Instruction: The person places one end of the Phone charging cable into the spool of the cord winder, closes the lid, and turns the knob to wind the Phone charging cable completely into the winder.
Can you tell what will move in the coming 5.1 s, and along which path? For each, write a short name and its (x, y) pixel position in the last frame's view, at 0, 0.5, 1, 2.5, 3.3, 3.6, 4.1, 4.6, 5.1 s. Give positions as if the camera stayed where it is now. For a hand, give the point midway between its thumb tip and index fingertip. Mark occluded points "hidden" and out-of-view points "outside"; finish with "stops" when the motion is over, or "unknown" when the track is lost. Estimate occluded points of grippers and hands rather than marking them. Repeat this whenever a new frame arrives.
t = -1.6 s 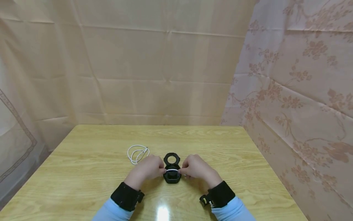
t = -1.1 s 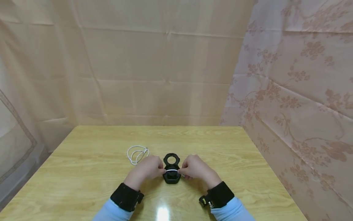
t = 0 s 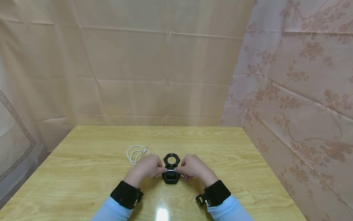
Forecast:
white phone charging cable: (168, 171) (167, 171) (167, 171) (138, 157) stops

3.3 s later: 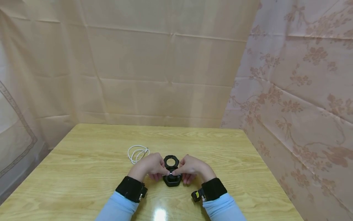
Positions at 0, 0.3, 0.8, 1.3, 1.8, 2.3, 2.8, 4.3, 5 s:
right hand: (178, 174) (178, 174) (180, 169) (178, 173) (177, 173) (177, 174) (177, 174) (185, 170) (183, 174)

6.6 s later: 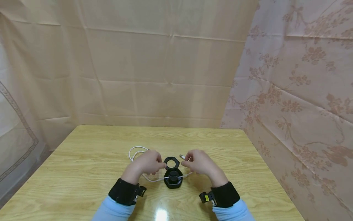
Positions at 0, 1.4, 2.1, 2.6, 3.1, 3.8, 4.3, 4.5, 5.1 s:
left hand: (164, 167) (167, 151) (167, 156) (166, 160) (165, 158) (168, 153) (171, 155) (171, 157) (171, 166)
right hand: (184, 164) (180, 168) (177, 178) (177, 178) (177, 177) (177, 177) (179, 178) stops

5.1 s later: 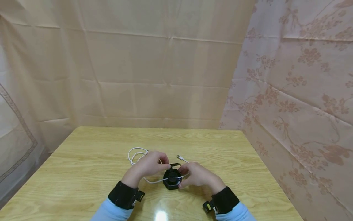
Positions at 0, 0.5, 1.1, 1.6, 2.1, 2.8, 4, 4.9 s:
left hand: (170, 167) (171, 172) (172, 175) (172, 178) (170, 167) (173, 175) (172, 179) (172, 181)
right hand: (178, 180) (179, 180) (179, 180) (179, 180) (181, 172) (177, 177) (176, 181) (176, 181)

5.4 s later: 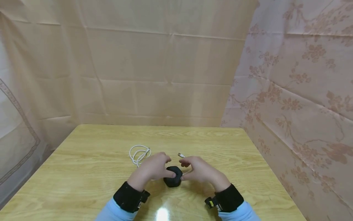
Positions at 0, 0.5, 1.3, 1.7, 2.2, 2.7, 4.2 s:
white phone charging cable: (140, 157) (140, 157) (140, 157) (140, 158) (140, 155) (179, 150) (179, 151)
black hexagonal cord winder: (173, 176) (173, 177) (174, 176) (172, 175) (166, 166) (164, 151) (162, 147)
left hand: (173, 169) (177, 168) (175, 178) (172, 178) (167, 167) (164, 150) (164, 147)
right hand: (181, 169) (183, 164) (186, 171) (187, 171) (189, 163) (191, 148) (179, 151)

